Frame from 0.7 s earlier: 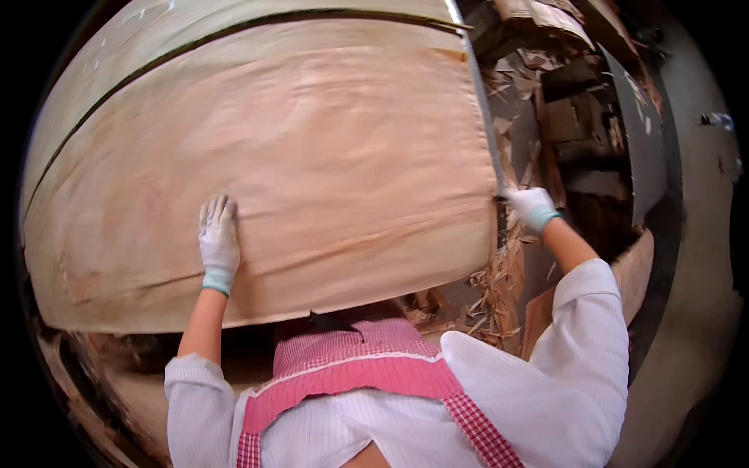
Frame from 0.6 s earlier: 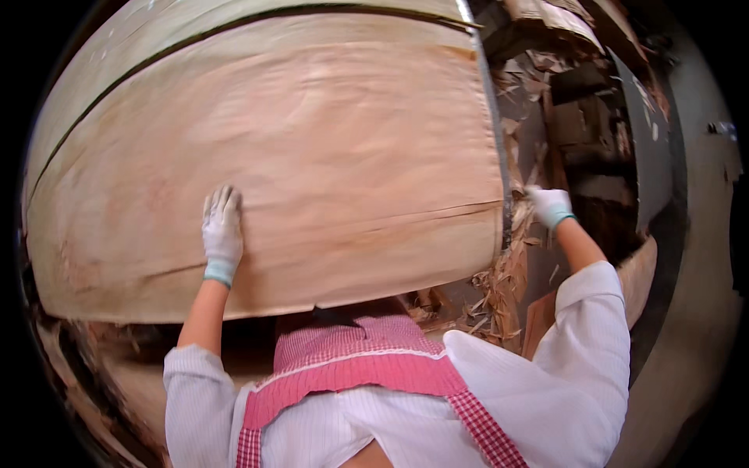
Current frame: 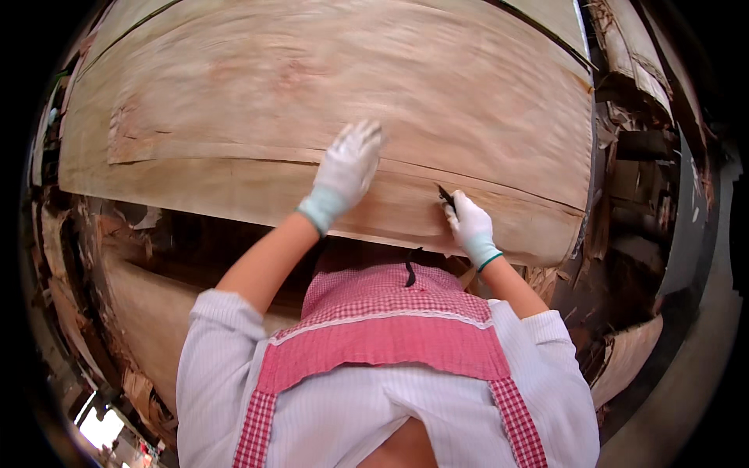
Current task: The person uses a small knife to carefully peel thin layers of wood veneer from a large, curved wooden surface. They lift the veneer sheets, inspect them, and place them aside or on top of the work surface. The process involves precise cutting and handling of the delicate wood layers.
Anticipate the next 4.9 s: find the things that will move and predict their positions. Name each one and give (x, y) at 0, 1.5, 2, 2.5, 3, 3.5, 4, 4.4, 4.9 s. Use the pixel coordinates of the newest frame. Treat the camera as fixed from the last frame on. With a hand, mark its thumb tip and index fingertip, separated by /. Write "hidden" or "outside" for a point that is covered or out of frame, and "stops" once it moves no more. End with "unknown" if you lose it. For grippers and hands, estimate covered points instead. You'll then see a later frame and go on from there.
small dark knife: (447, 198) (134, 140) (209, 59) (160, 83) (148, 78) (236, 40) (385, 34) (604, 113) (604, 92)
left hand: (374, 155)/(383, 135) (140, 140)/(123, 132) (144, 121)/(143, 108) (145, 91)/(141, 79) (156, 78)/(132, 76) (206, 53)/(204, 42) (330, 32)/(331, 24) (374, 20)/(375, 8) (367, 18)/(369, 7)
right hand: (448, 206)/(457, 203) (136, 132)/(138, 128) (212, 58)/(218, 52) (161, 87)/(171, 83) (152, 74)/(155, 69) (246, 36)/(253, 33) (399, 39)/(404, 40) (607, 117)/(607, 117) (602, 100)/(603, 93)

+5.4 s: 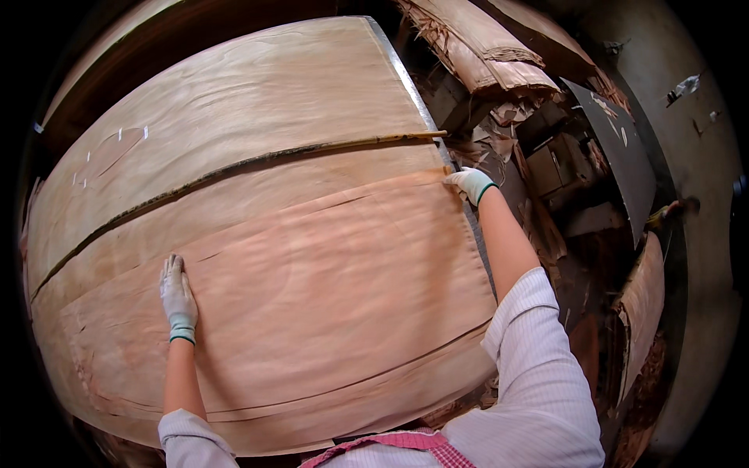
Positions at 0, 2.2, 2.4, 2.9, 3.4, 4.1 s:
small dark knife: hidden (501, 121) (607, 216) (287, 359) (231, 353) (252, 418)
long narrow veneer strip: (314, 204) (254, 208) (248, 237) (81, 288) (136, 357) (208, 420)
left hand: (182, 275)/(178, 257) (183, 274)/(166, 255) (173, 271)/(141, 260) unknown
right hand: (441, 180)/(446, 179) (492, 137)/(484, 124) (583, 233)/(559, 221) (285, 373)/(285, 347) (234, 362)/(242, 349) (265, 422)/(256, 416)

